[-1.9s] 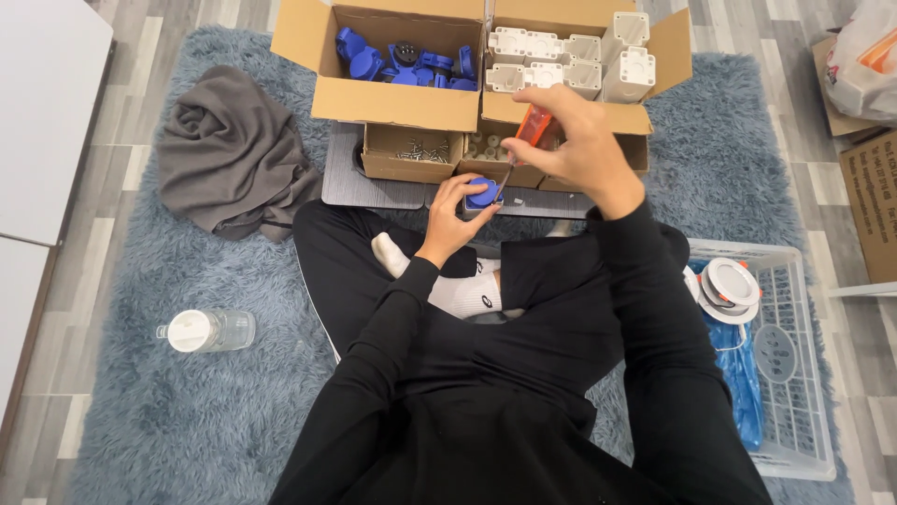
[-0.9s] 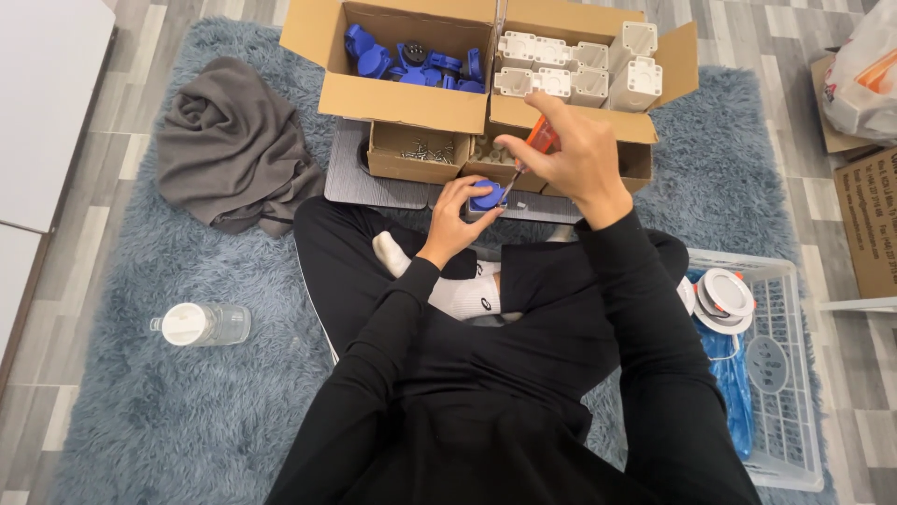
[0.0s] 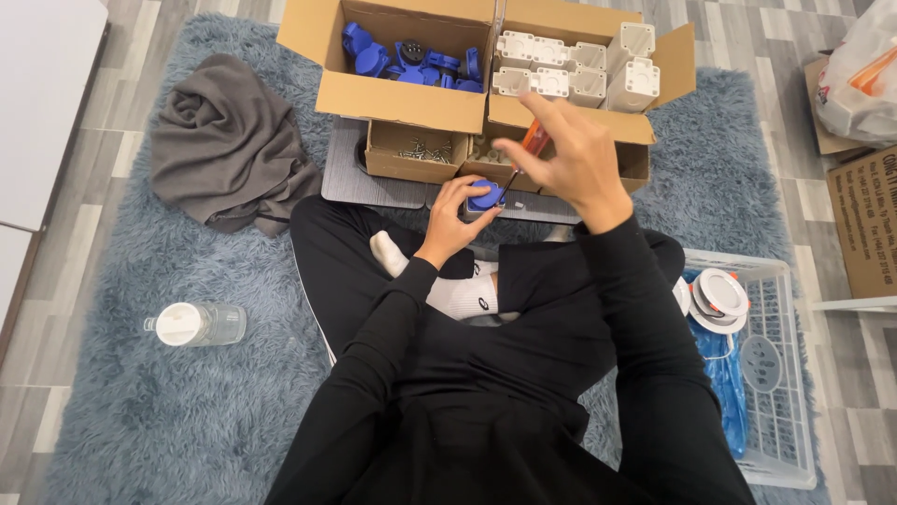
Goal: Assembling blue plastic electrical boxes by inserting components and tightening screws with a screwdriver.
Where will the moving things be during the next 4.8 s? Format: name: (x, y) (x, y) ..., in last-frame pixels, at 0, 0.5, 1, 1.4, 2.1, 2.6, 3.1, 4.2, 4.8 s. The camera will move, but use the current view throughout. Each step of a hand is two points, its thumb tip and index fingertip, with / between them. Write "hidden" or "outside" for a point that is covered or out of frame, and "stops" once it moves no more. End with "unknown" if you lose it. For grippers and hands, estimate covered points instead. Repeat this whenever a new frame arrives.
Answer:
orange-handled screwdriver: (527, 149) (528, 146) (528, 149) (529, 149) (524, 148) (518, 153) (546, 145) (495, 140) (518, 144)
left hand: (496, 211)/(486, 193) (496, 212)/(487, 193) (495, 211)/(486, 193) (496, 211)/(486, 192) (495, 212)/(486, 191) (496, 212)/(486, 191) (494, 212)/(485, 192) (498, 209)/(478, 177) (425, 145)/(426, 137)
right hand: (499, 138)/(524, 90) (513, 149)/(518, 101) (540, 168)/(520, 85) (508, 145)/(522, 99) (508, 147)/(516, 97) (520, 165)/(514, 114) (548, 138)/(570, 90) (498, 147)/(521, 122) (545, 144)/(570, 125)

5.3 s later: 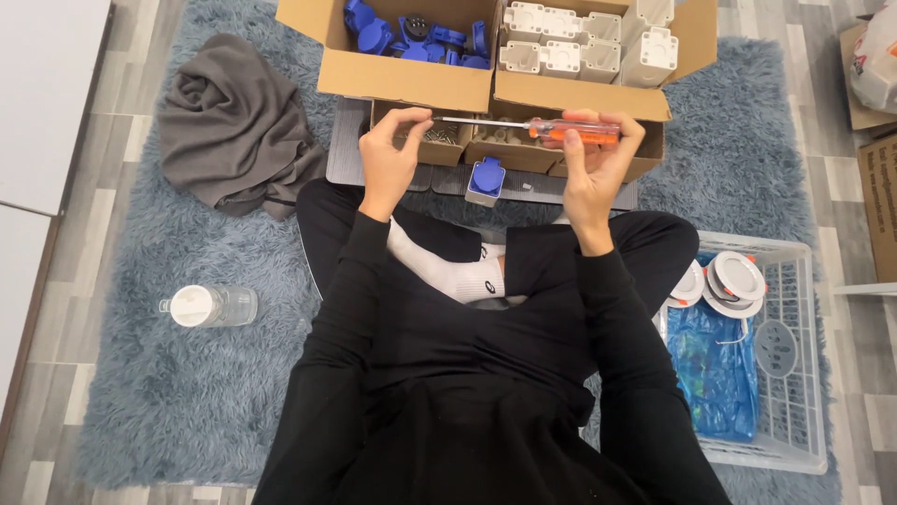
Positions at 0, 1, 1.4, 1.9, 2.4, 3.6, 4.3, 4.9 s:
orange-handled screwdriver: (544, 128) (564, 174) (510, 190) (443, 121) (469, 123) (483, 122) (480, 127) (480, 130)
left hand: (430, 120)/(430, 119) (474, 210)/(468, 177) (505, 205)/(515, 167) (467, 140)/(427, 92) (495, 134)/(469, 84) (498, 128)/(502, 94) (479, 112)/(489, 80) (478, 111)/(493, 83)
right hand: (574, 129)/(606, 113) (580, 171)/(633, 124) (492, 201)/(521, 148) (479, 205)/(492, 171) stops

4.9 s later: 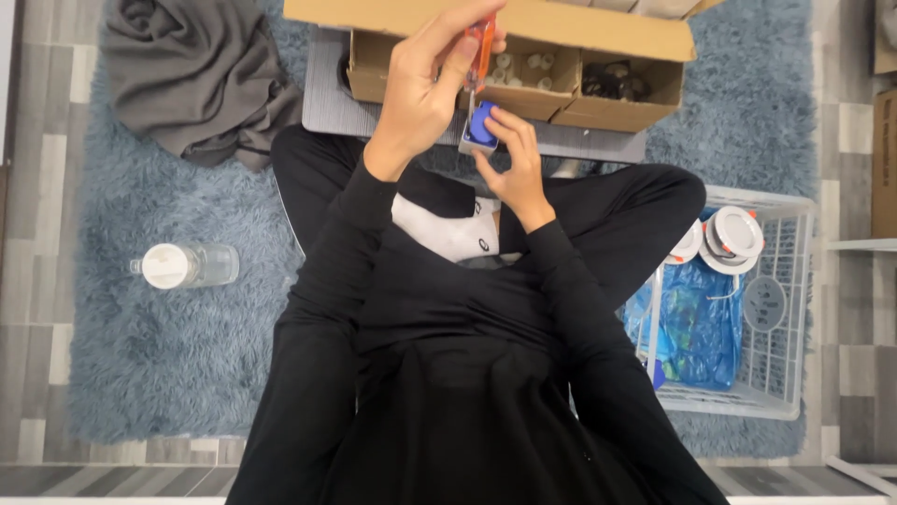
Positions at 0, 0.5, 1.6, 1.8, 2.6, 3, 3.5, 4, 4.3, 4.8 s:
orange-handled screwdriver: (481, 65) (486, 65) (478, 55) (486, 62) (480, 54) (482, 62) (340, 2) (370, 39) (365, 39) (341, 78)
left hand: (479, 40)/(499, 2) (487, 48)/(508, 13) (505, 70)/(501, 15) (486, 54)/(506, 7) (488, 63)/(502, 8) (491, 87)/(506, 12) (353, 9)/outside (383, 49)/(360, 16) (379, 47)/(353, 18) (341, 80)/(260, 51)

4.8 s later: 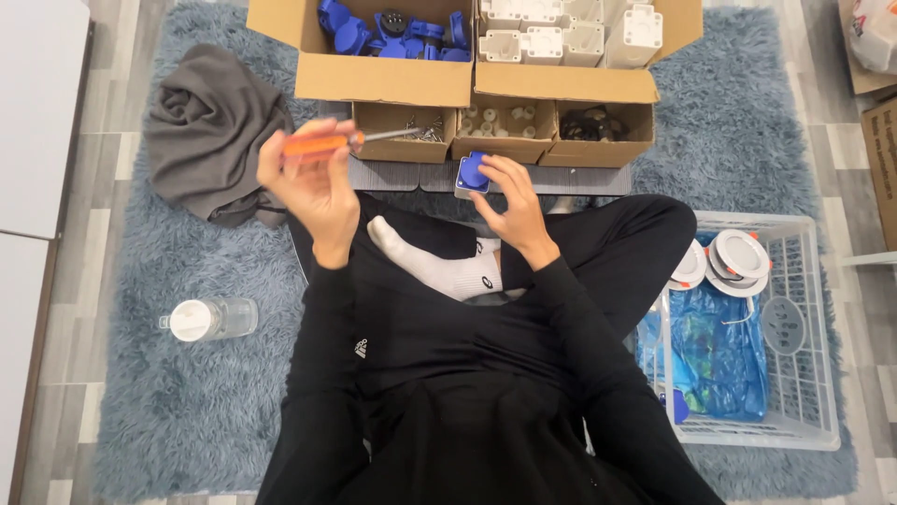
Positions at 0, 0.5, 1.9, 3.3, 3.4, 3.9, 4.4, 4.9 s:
orange-handled screwdriver: (341, 142) (368, 215) (365, 199) (402, 141) (407, 138) (423, 133) (453, 129) (458, 123)
left hand: (341, 144)/(274, 127) (357, 213)/(278, 191) (373, 202)/(291, 159) (421, 151)/(383, 99) (427, 147)/(390, 97) (444, 146)/(413, 94) (476, 135)/(466, 95) (476, 130)/(475, 94)
right hand: (470, 191)/(478, 166) (500, 215)/(484, 199) (476, 212)/(475, 190) (470, 193)/(472, 156) stops

